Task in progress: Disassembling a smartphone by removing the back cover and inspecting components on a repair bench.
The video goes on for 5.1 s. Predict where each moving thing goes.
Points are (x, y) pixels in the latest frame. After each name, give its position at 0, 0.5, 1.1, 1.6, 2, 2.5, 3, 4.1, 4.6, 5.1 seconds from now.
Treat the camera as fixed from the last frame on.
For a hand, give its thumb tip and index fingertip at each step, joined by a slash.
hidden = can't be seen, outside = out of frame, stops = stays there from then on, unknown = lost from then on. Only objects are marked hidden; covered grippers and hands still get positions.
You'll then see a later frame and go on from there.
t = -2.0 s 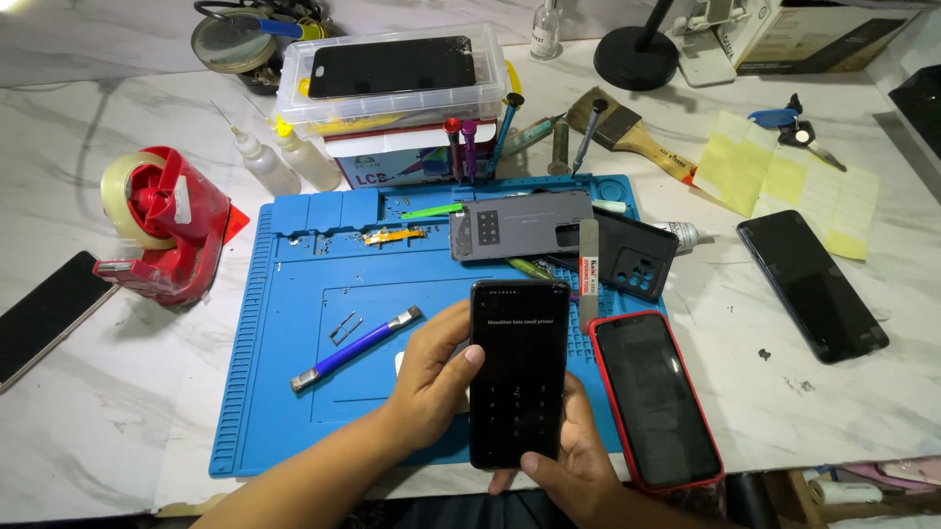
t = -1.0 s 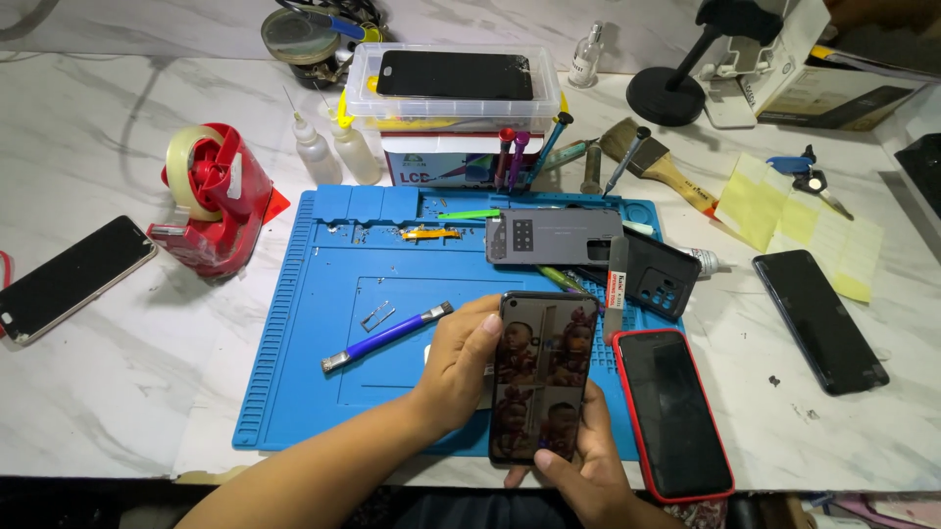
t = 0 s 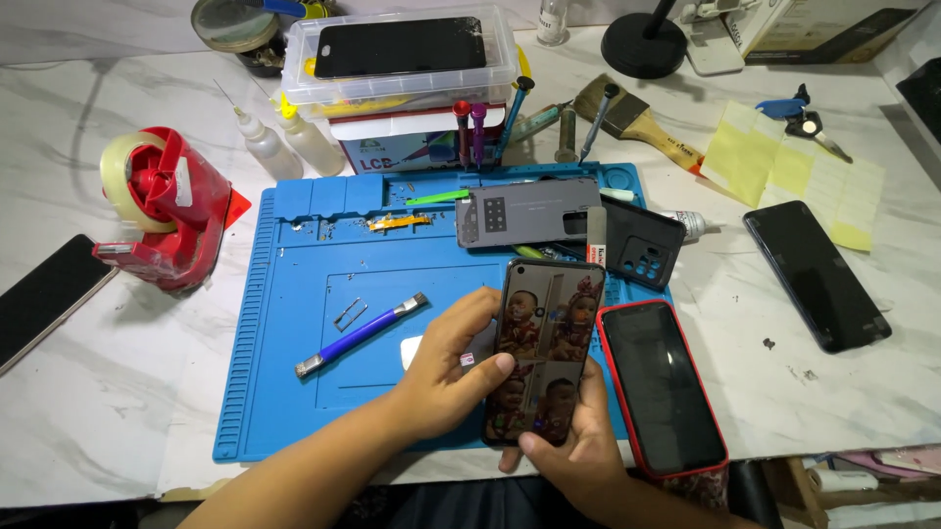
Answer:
black smartphone with lit screen: (543, 354) (546, 360) (537, 359) (552, 358) (569, 379) (567, 371) stops
left hand: (510, 352)/(528, 325) (504, 363)/(522, 346) (500, 344)/(507, 347) (519, 383)/(546, 325) (532, 428)/(554, 366) (533, 410)/(562, 346) (539, 426)/(560, 325) (527, 422)/(569, 331) stops
right hand: (519, 434)/(553, 350) (510, 461)/(562, 342) (523, 438)/(560, 344) (540, 431)/(571, 347) (551, 411)/(555, 368) (575, 417)/(570, 354) (571, 409)/(569, 347) (564, 424)/(577, 343) stops

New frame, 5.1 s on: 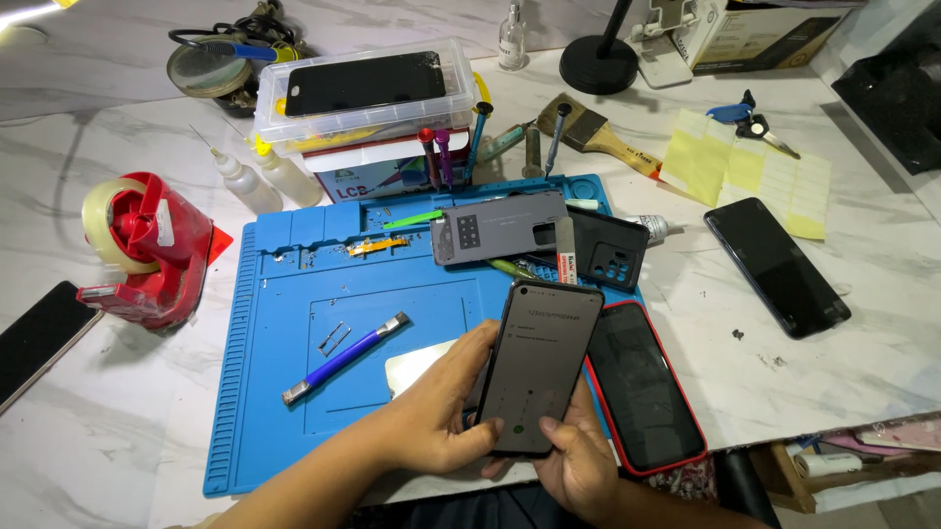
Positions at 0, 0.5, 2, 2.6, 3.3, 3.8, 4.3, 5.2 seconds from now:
black smartphone with lit screen: (540, 369) (533, 365) (501, 376) (511, 371) (505, 375) (507, 373) stops
left hand: (498, 421)/(534, 336) (501, 405)/(532, 330) (447, 328)/(486, 352) (477, 359)/(477, 364) (464, 331)/(502, 344) (454, 327)/(491, 356) (459, 333)/(507, 340) (478, 360)/(508, 339)
right hand: (545, 420)/(550, 343) (486, 452)/(542, 342) (495, 448)/(510, 370) (505, 443)/(523, 358) (498, 451)/(511, 372) (501, 445)/(517, 363) (498, 450)/(511, 371) (506, 443)/(528, 354)

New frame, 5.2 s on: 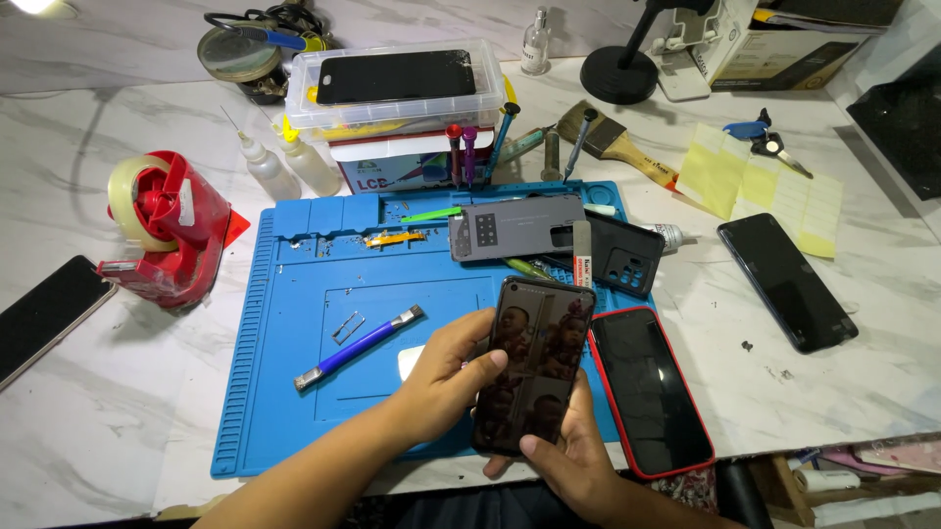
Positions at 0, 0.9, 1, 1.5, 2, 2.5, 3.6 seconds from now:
black smartphone with lit screen: (532, 369) (533, 365) (534, 365) (535, 366) (531, 370) (527, 368) (496, 324)
left hand: (503, 350)/(529, 333) (506, 340)/(532, 320) (504, 339)/(533, 322) (506, 342)/(535, 323) (498, 345)/(531, 334) (491, 344)/(522, 347) (457, 288)/(486, 280)
right hand: (523, 435)/(545, 350) (524, 431)/(539, 352) (523, 434)/(537, 357) (521, 435)/(544, 351) (519, 441)/(541, 354) (507, 453)/(538, 359) (600, 407)/(627, 334)

